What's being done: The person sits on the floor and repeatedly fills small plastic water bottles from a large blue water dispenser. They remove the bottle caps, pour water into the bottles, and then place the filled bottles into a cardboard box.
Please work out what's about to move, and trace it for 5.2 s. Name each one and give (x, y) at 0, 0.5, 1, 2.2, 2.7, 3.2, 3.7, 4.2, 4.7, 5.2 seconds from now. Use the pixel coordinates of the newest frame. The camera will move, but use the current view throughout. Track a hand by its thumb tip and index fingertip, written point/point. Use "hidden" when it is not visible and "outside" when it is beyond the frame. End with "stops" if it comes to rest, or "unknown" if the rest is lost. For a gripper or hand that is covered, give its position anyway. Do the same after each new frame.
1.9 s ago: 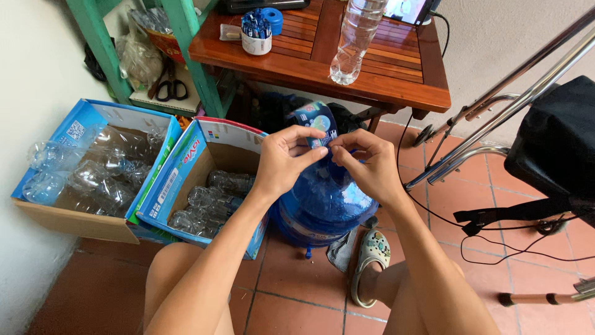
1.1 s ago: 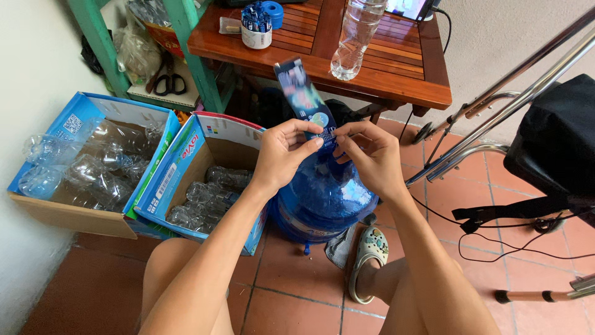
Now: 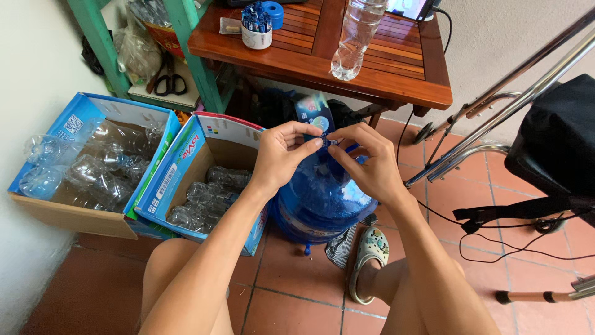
blue plastic bottle label: (316, 118) (311, 116) (314, 114) (306, 125) (308, 131) (306, 128) (298, 123) (307, 125) (303, 126) (302, 127)
left hand: (325, 140)/(322, 127) (325, 140)/(324, 131) (324, 138)/(323, 129) (328, 136)/(307, 113) (327, 142)/(298, 105) (327, 137)/(301, 110) (320, 136)/(297, 110) (330, 147)/(308, 111) (322, 136)/(300, 109) (323, 140)/(296, 110)
right hand: (330, 146)/(329, 134) (333, 141)/(329, 138) (334, 142)/(333, 135) (314, 152)/(342, 114) (317, 159)/(341, 114) (316, 155)/(346, 110) (314, 162)/(344, 109) stops

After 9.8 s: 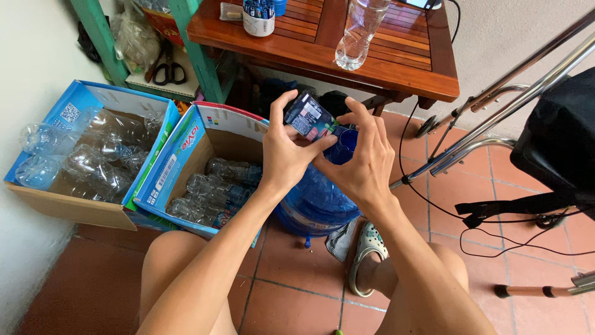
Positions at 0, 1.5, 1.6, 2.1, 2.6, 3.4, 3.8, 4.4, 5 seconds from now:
blue plastic bottle label: (311, 117) (322, 130) (323, 130) (324, 131) (327, 129) (330, 137) (326, 123) (270, 69) (264, 4)
left hand: (333, 136)/(296, 92) (336, 136)/(329, 137) (336, 133)/(334, 139) (338, 137)/(336, 141) (333, 129)/(337, 144) (333, 142)/(327, 136) (320, 126)/(323, 124) (259, 73)/(266, 70) (240, 64)/(239, 62)
right hand: (323, 147)/(350, 101) (325, 147)/(348, 100) (325, 145)/(348, 100) (325, 147)/(348, 100) (324, 144)/(348, 100) (325, 153)/(345, 100) (328, 133)/(334, 111) (270, 72)/(276, 75) (258, 1)/outside

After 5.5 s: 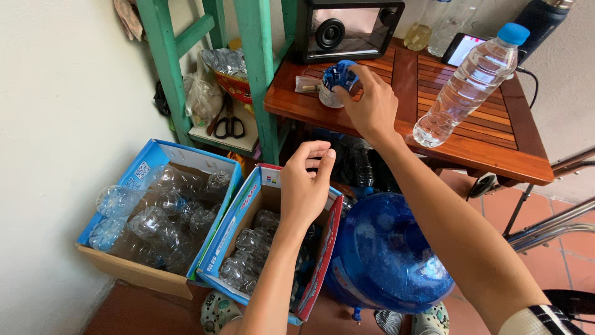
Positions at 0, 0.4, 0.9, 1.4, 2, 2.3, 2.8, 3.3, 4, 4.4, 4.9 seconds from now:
blue plastic bottle label: (346, 80) (353, 78) (336, 143) (366, 75) (318, 133) (322, 140) (326, 140) (353, 75) (342, 75) (350, 75) (342, 73)
left hand: (333, 151)/(330, 146) (335, 154)/(332, 149) (328, 145)/(326, 140) (323, 144)/(313, 134) (315, 143)/(313, 132) (316, 146)/(321, 137) (309, 145)/(323, 134) (323, 145)/(318, 130) (332, 146)/(332, 140) (334, 148)/(335, 143) (336, 149)/(336, 144)
right hand: (336, 90)/(350, 70) (342, 85)/(352, 76) (331, 149)/(332, 136) (356, 80)/(360, 69) (327, 137)/(326, 125) (334, 134)/(324, 123) (329, 137)/(327, 130) (349, 78)/(349, 69) (337, 81)/(336, 71) (352, 82)/(334, 66) (348, 81)/(337, 64)

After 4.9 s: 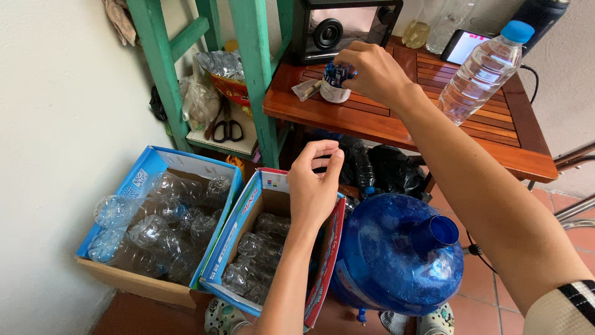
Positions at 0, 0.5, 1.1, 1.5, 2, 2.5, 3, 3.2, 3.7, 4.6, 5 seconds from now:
clear plastic water bottle: (475, 83) (475, 83) (475, 83) (475, 83) (475, 83) (468, 113) (481, 276) (517, 306) outside (538, 255) (501, 238)
small blue bottle cap: (517, 32) (517, 32) (517, 32) (517, 32) (517, 32) (513, 45) (478, 210) (528, 243) outside (562, 211) (334, 223)
white cup of rolled blue labels: (335, 87) (331, 89) (345, 103) (336, 104) (343, 100) stops
left hand: (339, 151)/(339, 146) (340, 153)/(340, 148) (338, 152)/(338, 148) (338, 155)/(338, 150) (339, 157)/(336, 149) (352, 167)/(347, 159) (416, 212)/(428, 193) (546, 249)/(561, 217) outside (570, 189)/(528, 184) (307, 193)/(331, 212)
right hand: (348, 80)/(337, 63) (337, 88)/(338, 80) (347, 114)/(352, 68) (317, 127)/(333, 73) (391, 122)/(416, 113) (424, 133)/(451, 105) (440, 299)/(436, 265) (470, 329)/(465, 298) (513, 300)/(508, 260) (484, 261)/(498, 232) (470, 252)/(496, 227)

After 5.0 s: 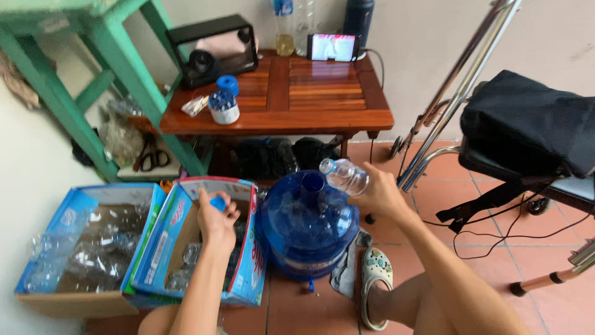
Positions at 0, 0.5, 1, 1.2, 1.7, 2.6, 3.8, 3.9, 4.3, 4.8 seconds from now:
clear plastic water bottle: (353, 181) (360, 180) (367, 175) (368, 175) (371, 174) (374, 174) (315, 144) stops
left hand: (201, 188)/(225, 198) (190, 188)/(216, 193) (189, 187)/(215, 192) (192, 187)/(216, 192) (194, 186)/(218, 192) (197, 182)/(220, 189) (195, 192)/(219, 195) (196, 194)/(220, 197) (209, 193)/(225, 197) (219, 195)/(229, 195)
right hand: (343, 199)/(359, 175) (359, 198)/(360, 169) (361, 195)/(366, 163) (362, 193)/(366, 163) (365, 192)/(366, 160) (375, 190)/(368, 159) (339, 154)/(314, 146) (338, 159)/(313, 149) stops

